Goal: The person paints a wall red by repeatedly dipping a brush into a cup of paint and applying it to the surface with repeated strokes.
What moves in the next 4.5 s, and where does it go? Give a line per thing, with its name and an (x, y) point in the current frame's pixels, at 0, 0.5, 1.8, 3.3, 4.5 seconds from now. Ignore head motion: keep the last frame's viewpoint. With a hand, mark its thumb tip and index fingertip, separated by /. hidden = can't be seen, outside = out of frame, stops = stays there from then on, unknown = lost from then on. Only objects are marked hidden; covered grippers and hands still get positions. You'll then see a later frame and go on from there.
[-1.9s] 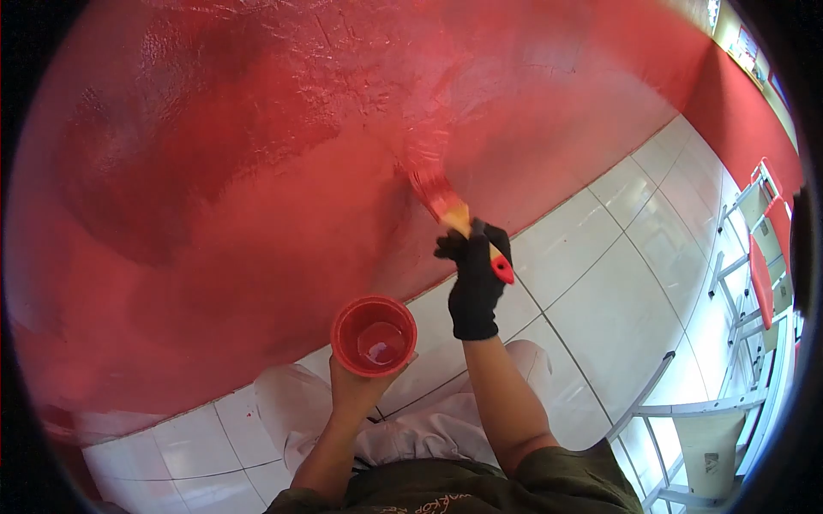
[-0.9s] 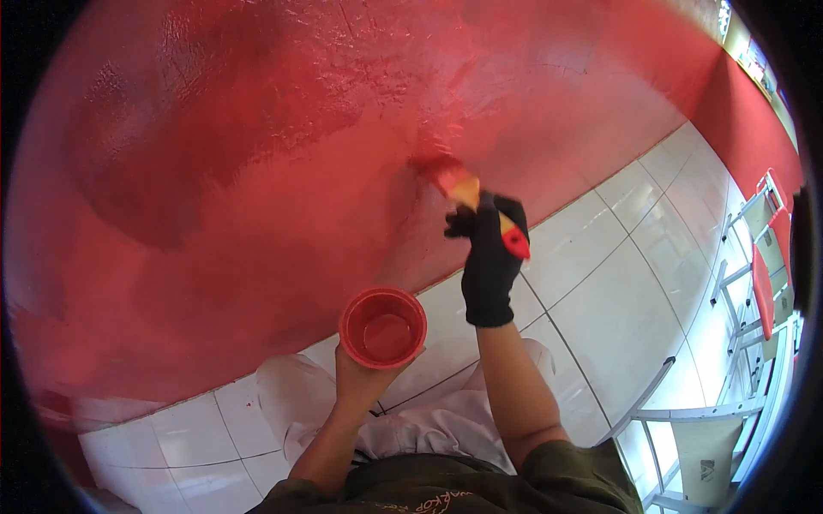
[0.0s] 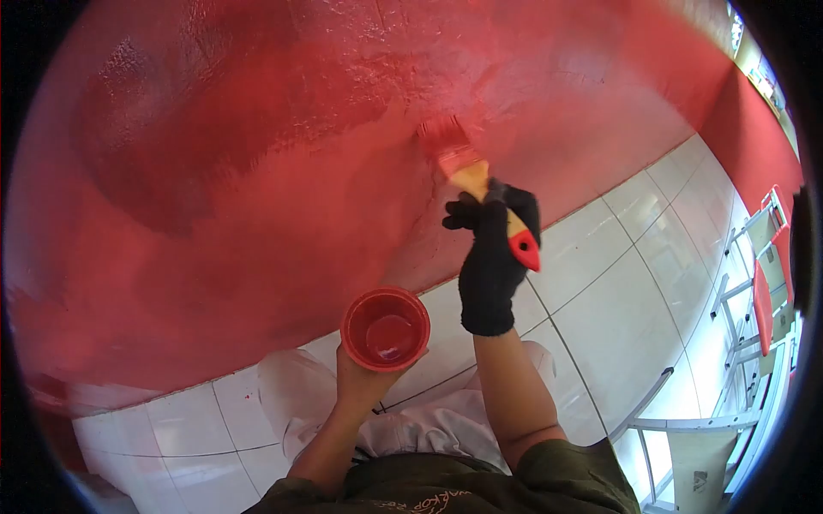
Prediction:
paintbrush with red-tipped wooden handle: (476, 184) (465, 197) (462, 174) (542, 148) (548, 90)
right hand: (499, 190)/(489, 187) (483, 210)/(475, 204) (479, 180)/(473, 173) (571, 165)/(556, 157) (581, 99)/(564, 92)

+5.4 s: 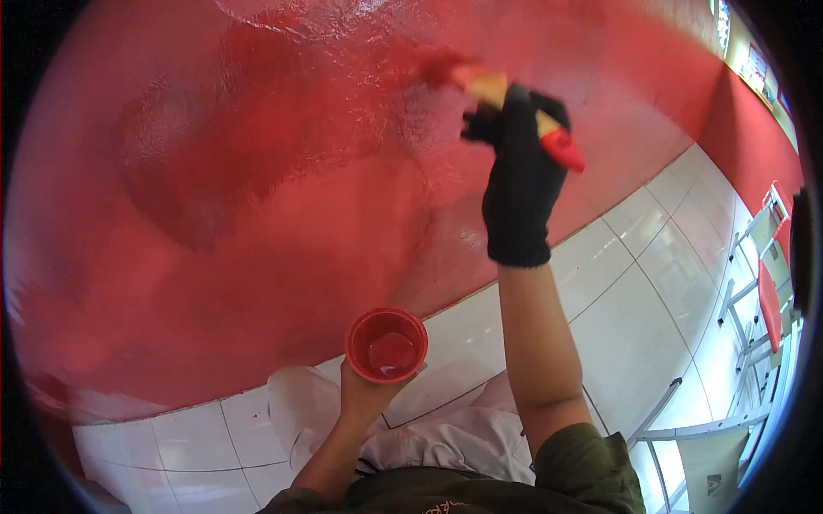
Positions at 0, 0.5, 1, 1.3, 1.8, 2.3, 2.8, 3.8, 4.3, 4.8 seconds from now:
red plastic paint cup: (387, 346) (385, 345) (388, 351) (387, 351) (403, 349) (393, 359) (381, 356) (360, 376) stops
paintbrush with red-tipped wooden handle: (495, 93) (469, 227) (486, 295) (508, 198) (511, 49) (477, 278) (494, 345) (362, 363) (358, 367) (367, 361)
left hand: (423, 366)/(389, 328) (419, 365)/(383, 330) (421, 372)/(386, 334) (423, 371)/(390, 335) (438, 366)/(402, 332) (440, 370)/(409, 345) (410, 381)/(386, 344) (376, 394)/(353, 359) stops
right hand: (522, 96)/(512, 95) (490, 239)/(483, 233) (500, 296)/(496, 291) (526, 215)/(521, 201) (523, 59)/(520, 56) (491, 284)/(486, 278) (509, 350)/(504, 345) (361, 358)/(369, 347) (352, 363)/(357, 356) (365, 352)/(372, 346)

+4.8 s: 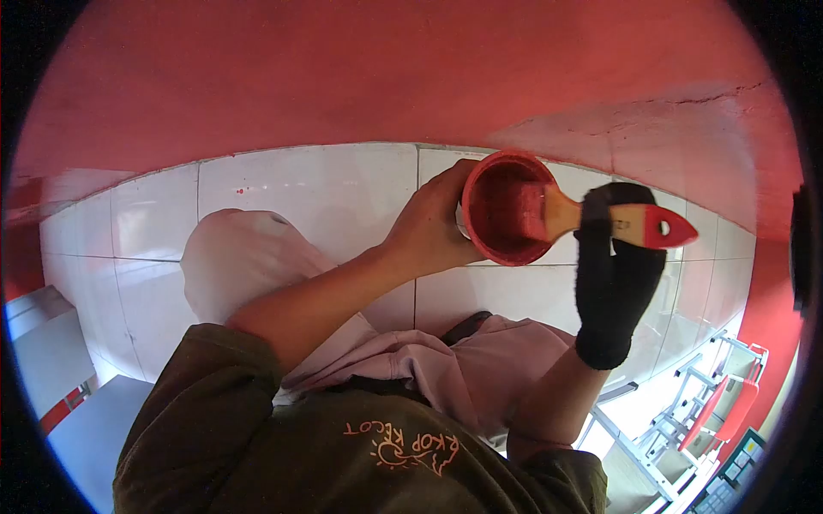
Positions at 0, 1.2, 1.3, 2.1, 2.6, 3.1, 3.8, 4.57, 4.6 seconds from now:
red plastic paint cup: (509, 208) (498, 181) (501, 181) (512, 185) (510, 187) stops
paintbrush with red-tipped wooden handle: (572, 216) (609, 207) (610, 207) (748, 149) (747, 151) (731, 139) hidden (669, 165) (665, 173)
left hand: (511, 250)/(505, 172) (523, 233)/(511, 159) (526, 233)/(514, 159) (534, 241)/(525, 156) unknown
right hand: (583, 201)/(595, 197) (642, 205)/(619, 198) (642, 206)/(618, 197) (763, 163)/(754, 145) (768, 169)/(751, 144) (747, 169)/(732, 143) unknown

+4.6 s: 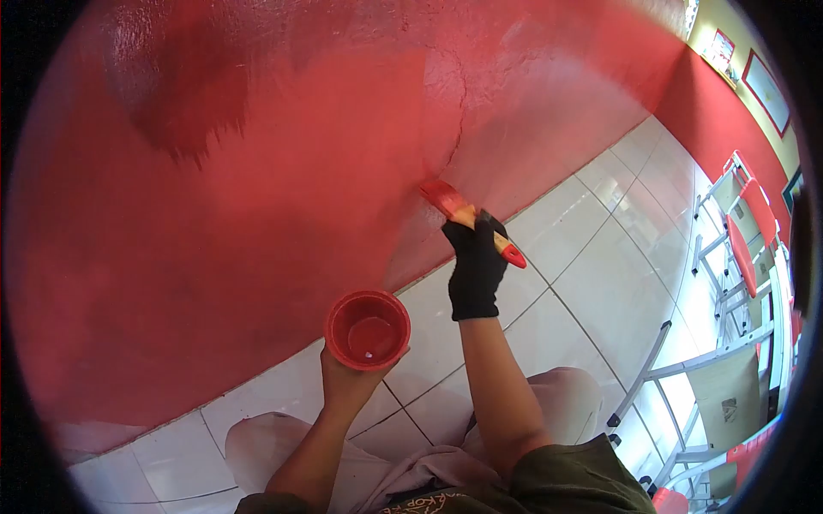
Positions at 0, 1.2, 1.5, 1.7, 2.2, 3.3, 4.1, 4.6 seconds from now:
paintbrush with red-tipped wooden handle: (471, 220) (457, 201) (448, 234) (468, 189) (464, 146) (435, 258) (437, 245) (473, 205)
right hand: (484, 216)/(476, 213) (476, 204)/(464, 199) (460, 231)/(457, 228) (483, 194)/(475, 189) (483, 140)/(474, 136) (450, 253)/(442, 249) (449, 243)/(443, 240) (488, 204)/(481, 202)

